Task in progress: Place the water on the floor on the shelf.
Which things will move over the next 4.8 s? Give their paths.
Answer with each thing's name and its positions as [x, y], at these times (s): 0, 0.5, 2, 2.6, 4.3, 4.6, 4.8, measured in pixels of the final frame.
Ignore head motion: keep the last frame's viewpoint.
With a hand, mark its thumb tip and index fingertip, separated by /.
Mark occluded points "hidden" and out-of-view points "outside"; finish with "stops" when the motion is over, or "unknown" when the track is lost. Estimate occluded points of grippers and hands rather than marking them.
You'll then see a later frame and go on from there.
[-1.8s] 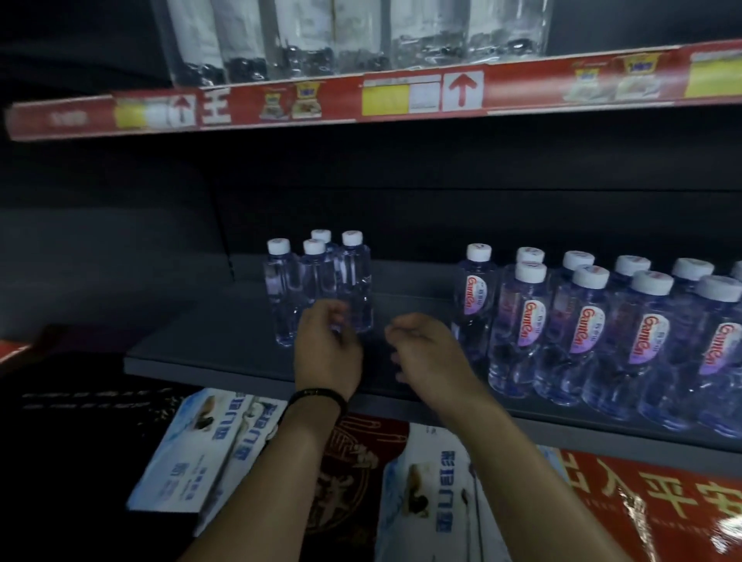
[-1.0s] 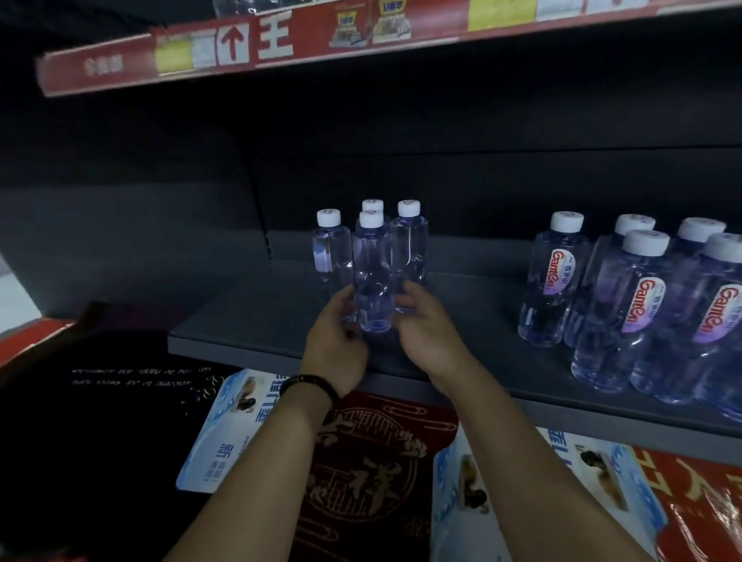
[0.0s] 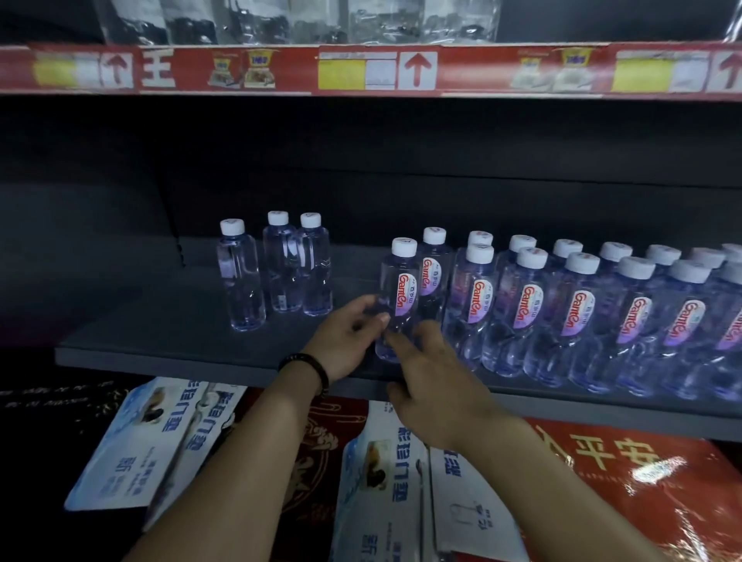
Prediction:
purple Ganten water bottle: [400, 301] [431, 303] stops
purple Ganten water bottle: [313, 264] [313, 264] [303, 267] [345, 276] [388, 273] [367, 262] [367, 262]
left hand: [386, 315]/[395, 304] [416, 317]/[415, 297] [302, 323]/[305, 274] [350, 306]/[346, 282] unknown
right hand: [390, 379]/[386, 324] [409, 386]/[412, 335] [304, 307]/[307, 285] [347, 337]/[344, 297] [339, 314]/[360, 303] [320, 313]/[324, 313] [287, 329]/[287, 312]

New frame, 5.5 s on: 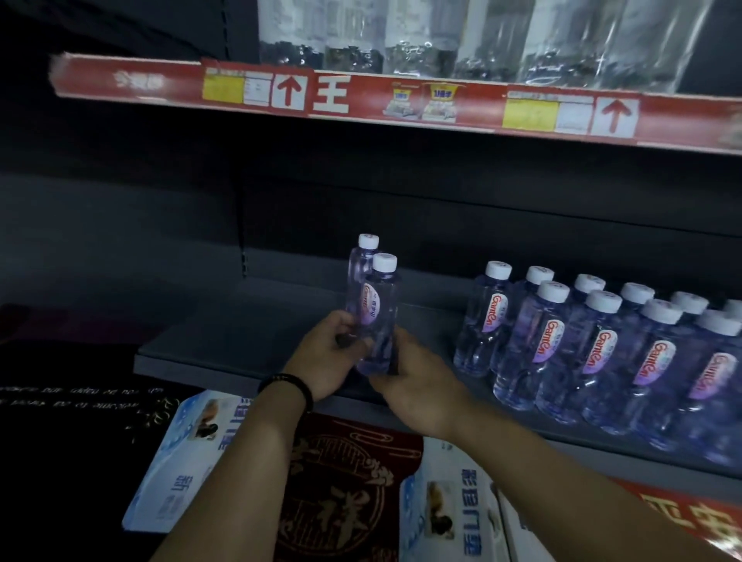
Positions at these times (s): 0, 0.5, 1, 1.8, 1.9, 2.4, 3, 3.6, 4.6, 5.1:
purple Ganten water bottle: [378, 315] [470, 333] [487, 337] stops
purple Ganten water bottle: [361, 273] [361, 273] [361, 273] [365, 280] [364, 279] [375, 300] [425, 320] [451, 330] [552, 261] [552, 261]
left hand: [371, 338]/[368, 326] [476, 365]/[455, 345] [496, 374]/[468, 350] [392, 318]/[351, 301] [388, 309]/[350, 299] [378, 323]/[365, 306] [415, 356]/[416, 329] [441, 367]/[445, 336] outside outside
right hand: [374, 371]/[372, 346] [453, 416]/[465, 360] [487, 440]/[486, 360] [388, 385]/[391, 336] [384, 382]/[382, 335] [397, 382]/[391, 333] [423, 410]/[418, 337] [452, 429]/[445, 354] outside outside

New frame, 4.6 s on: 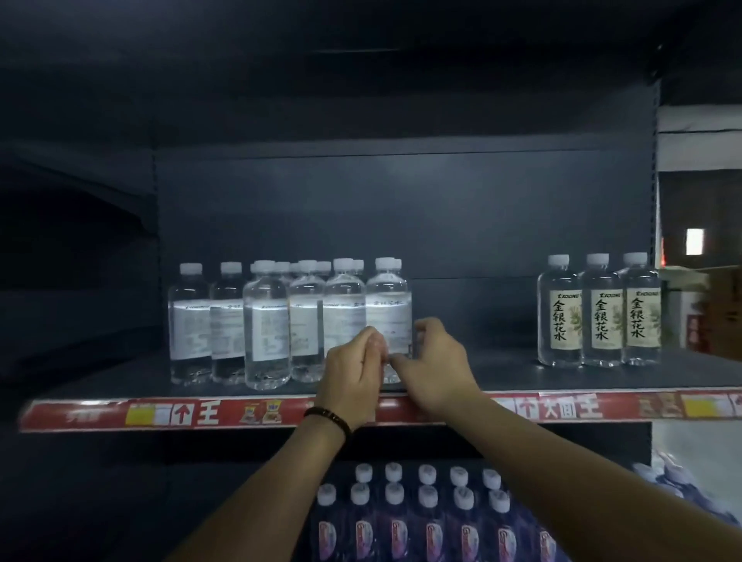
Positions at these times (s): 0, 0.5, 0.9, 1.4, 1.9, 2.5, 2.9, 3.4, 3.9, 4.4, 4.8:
clear honeysuckle water bottle: [388, 319] [388, 317] [394, 319] [417, 320] [508, 317] [652, 314] [676, 316] stops
left hand: [373, 334]/[383, 363] [369, 343]/[371, 358] [373, 361]/[374, 357] [412, 366]/[401, 339] [517, 361]/[493, 341] [659, 384]/[637, 349] [726, 395]/[652, 348] [721, 409]/[655, 355] [558, 366]/[551, 363] [397, 337]/[402, 354] [386, 329]/[392, 347]
right hand: [393, 356]/[410, 331] [376, 336]/[394, 332] [364, 334]/[407, 329] [387, 338]/[431, 330] [489, 348]/[515, 332] [629, 345]/[663, 335] [658, 342]/[696, 335] [652, 346]/[696, 335] [600, 348]/[620, 329] [415, 346]/[431, 327] [381, 336]/[385, 338]

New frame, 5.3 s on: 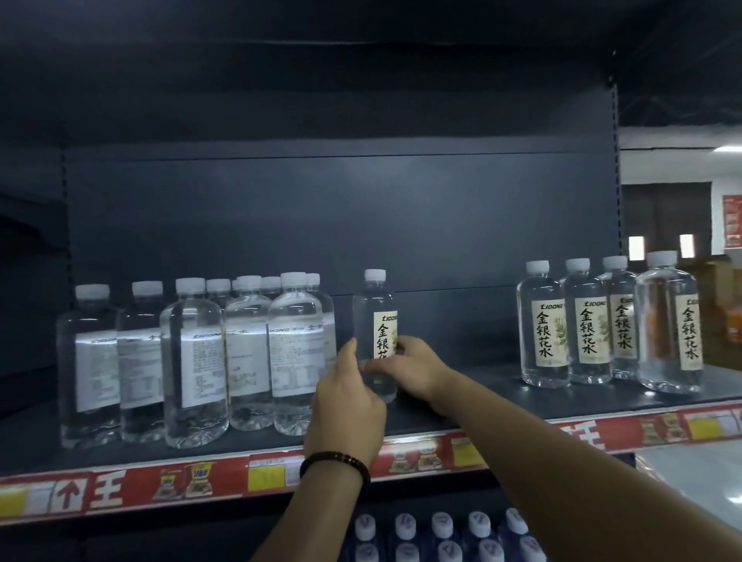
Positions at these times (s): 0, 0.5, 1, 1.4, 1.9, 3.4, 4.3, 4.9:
clear honeysuckle water bottle: [376, 334] [398, 336] [503, 334] [590, 332] [625, 327] stops
clear honeysuckle water bottle: [297, 351] [297, 351] [297, 351] [297, 351] [297, 351] [299, 347] [400, 340] [497, 334]
left hand: [354, 380]/[353, 332] [396, 372]/[369, 334] [508, 378]/[488, 360] [608, 380]/[575, 352] [638, 373]/[599, 345] [301, 414]/[283, 370] [431, 385]/[393, 367] [512, 381]/[485, 356]
right hand: [364, 371]/[373, 357] [403, 369]/[410, 349] [513, 359]/[527, 335] [605, 363]/[620, 327] [664, 362]/[659, 331] [300, 374]/[323, 351] [418, 362]/[431, 344] [528, 377]/[522, 331]

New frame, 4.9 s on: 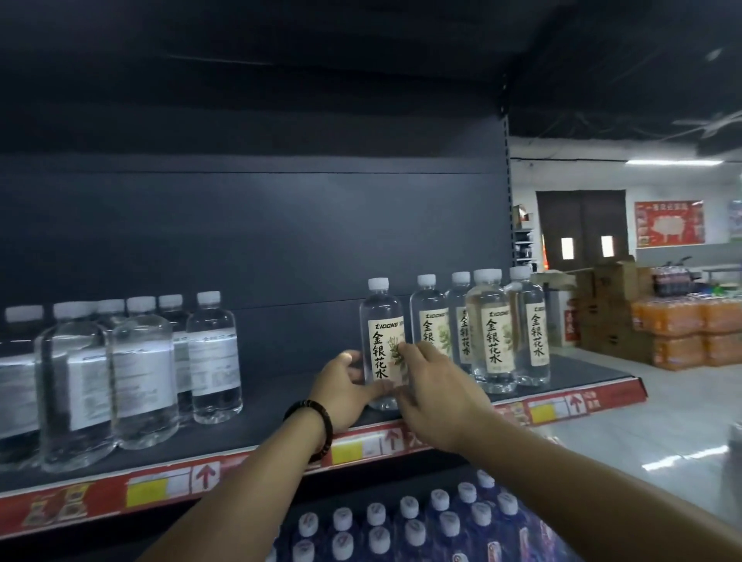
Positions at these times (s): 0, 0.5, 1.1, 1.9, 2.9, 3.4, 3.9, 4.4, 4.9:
clear honeysuckle water bottle: [383, 342] [439, 337] [452, 335] stops
clear honeysuckle water bottle: [145, 371] [145, 371] [145, 371] [145, 371] [170, 366] [260, 359] [365, 341] [393, 336] [394, 335]
left hand: [391, 384]/[374, 362] [447, 378]/[434, 357] [448, 376]/[437, 358] [114, 426]/[108, 384] [177, 431]/[158, 385] [272, 405]/[255, 383] [368, 380]/[355, 361] [396, 369]/[387, 353] [399, 369]/[393, 353]
right hand: [397, 381]/[398, 340] [463, 397]/[451, 350] [467, 401]/[458, 370] [158, 410]/[173, 368] [171, 412]/[191, 375] [255, 395]/[288, 371] [381, 404]/[374, 366] [385, 418]/[392, 382] [385, 415]/[394, 373]

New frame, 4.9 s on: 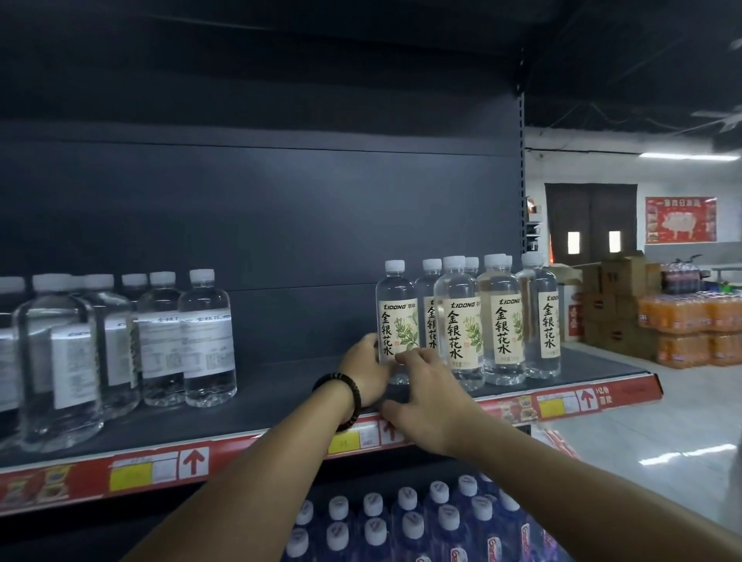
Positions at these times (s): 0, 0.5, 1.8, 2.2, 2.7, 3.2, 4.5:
clear honeysuckle water bottle: [208, 337] [208, 337] [208, 342] [258, 339] [385, 330] [422, 327] [394, 330]
left hand: [401, 358]/[395, 340] [209, 363]/[208, 383] [206, 375]/[212, 362] [261, 381]/[259, 348] [390, 375]/[381, 343] [424, 368]/[405, 351] [43, 424]/[15, 387]
right hand: [384, 405]/[396, 361] [258, 384]/[276, 353] [225, 397]/[232, 353] [262, 418]/[268, 357] [381, 400]/[388, 352] [420, 408]/[424, 360] [46, 426]/[67, 376]

